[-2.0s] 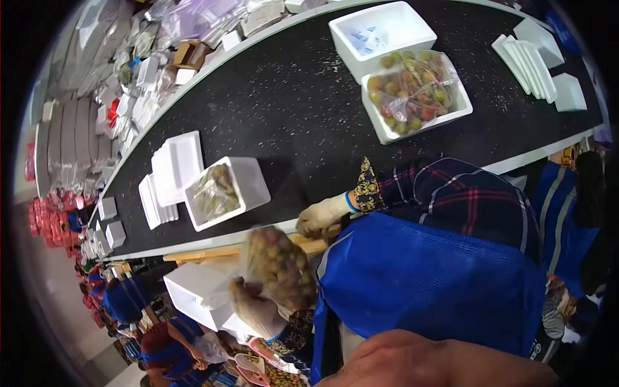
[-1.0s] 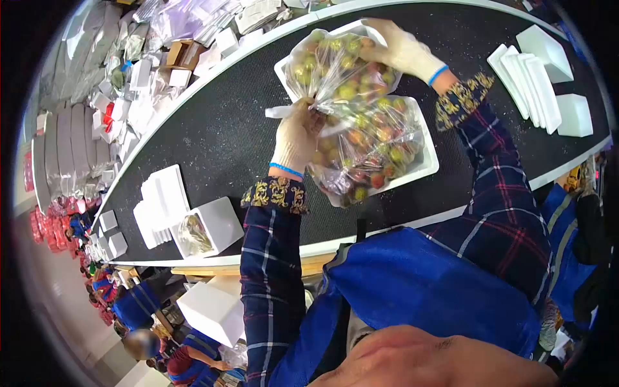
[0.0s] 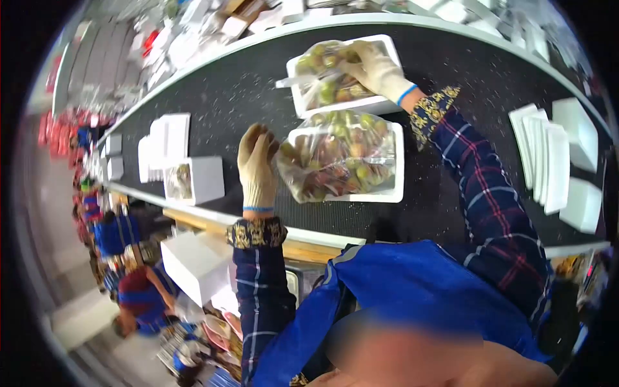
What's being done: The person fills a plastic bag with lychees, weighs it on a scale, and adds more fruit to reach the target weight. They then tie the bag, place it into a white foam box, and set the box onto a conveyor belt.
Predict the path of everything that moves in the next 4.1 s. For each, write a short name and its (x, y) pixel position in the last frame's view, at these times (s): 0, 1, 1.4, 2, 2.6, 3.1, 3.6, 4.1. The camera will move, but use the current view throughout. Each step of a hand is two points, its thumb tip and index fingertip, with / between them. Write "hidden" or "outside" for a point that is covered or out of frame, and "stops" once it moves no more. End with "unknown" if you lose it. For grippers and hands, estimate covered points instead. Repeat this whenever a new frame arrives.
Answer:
knotted clear bag of lychees: (334, 75) outside stops
left hand: (262, 136)/(262, 127) (326, 334)/(328, 337) stops
right hand: (346, 72)/(344, 56) (332, 248)/(321, 230) (333, 239)/(340, 235) (330, 245)/(334, 243) (338, 246)/(337, 231) (339, 249)/(336, 233) (337, 262)/(333, 251) (338, 252)/(334, 241)

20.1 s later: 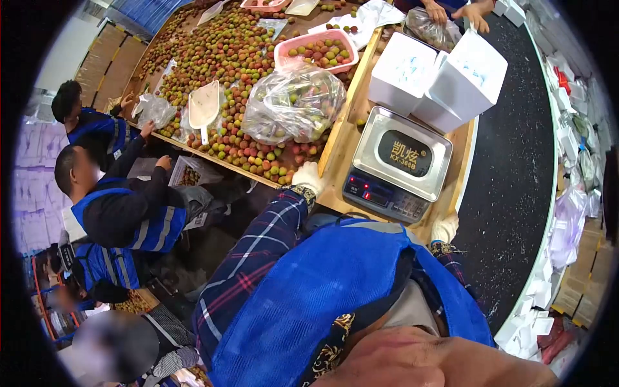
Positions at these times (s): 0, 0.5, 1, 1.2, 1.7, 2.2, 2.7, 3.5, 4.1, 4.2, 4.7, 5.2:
open clear bag of lychees: (295, 103) (303, 99) (308, 98) (322, 89) (424, 138) (420, 168) (422, 150) (408, 150) stops
left hand: (328, 173)/(314, 170) (289, 91)/(280, 79) (303, 61)/(309, 60) (327, 29)/(333, 28) (435, 66)/(437, 68) (456, 159)/(471, 154) (408, 70)/(418, 81) (319, 151)/(323, 135) (313, 169)/(315, 145) (314, 169)/(317, 143) (311, 158)/(320, 140) (315, 155)/(323, 141)
right hand: (441, 210)/(452, 210) (419, 259)/(437, 263) (402, 268)/(418, 271) (411, 262)/(424, 264) (426, 268)/(438, 269) (430, 168)/(452, 156) (490, 145)/(484, 143) (454, 226)/(462, 227) (426, 227)/(434, 224) (425, 224)/(433, 222) (420, 221)/(430, 216) (421, 222)/(427, 215)

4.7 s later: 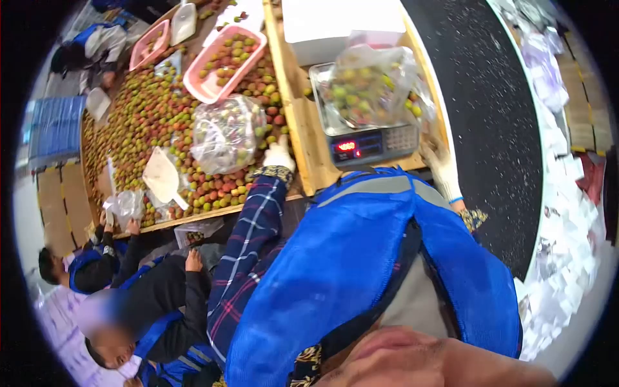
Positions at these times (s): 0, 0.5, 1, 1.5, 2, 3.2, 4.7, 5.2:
open clear bag of lychees: (369, 90) (369, 90) (369, 90) (369, 90) (369, 90) (393, 85) (376, 95) (376, 95)
left hand: (288, 154)/(284, 133) (289, 148)/(287, 130) (290, 155)/(287, 136) (299, 158)/(289, 139) (298, 153)/(286, 136) (422, 89)/(406, 59) (292, 174)/(287, 154) (297, 164)/(290, 152)
right hand: (424, 148)/(428, 137) (425, 150)/(426, 138) (426, 148)/(427, 136) (424, 148)/(428, 137) (427, 148)/(435, 138) (456, 73)/(446, 68) (442, 128)/(446, 125) (437, 130)/(441, 125)

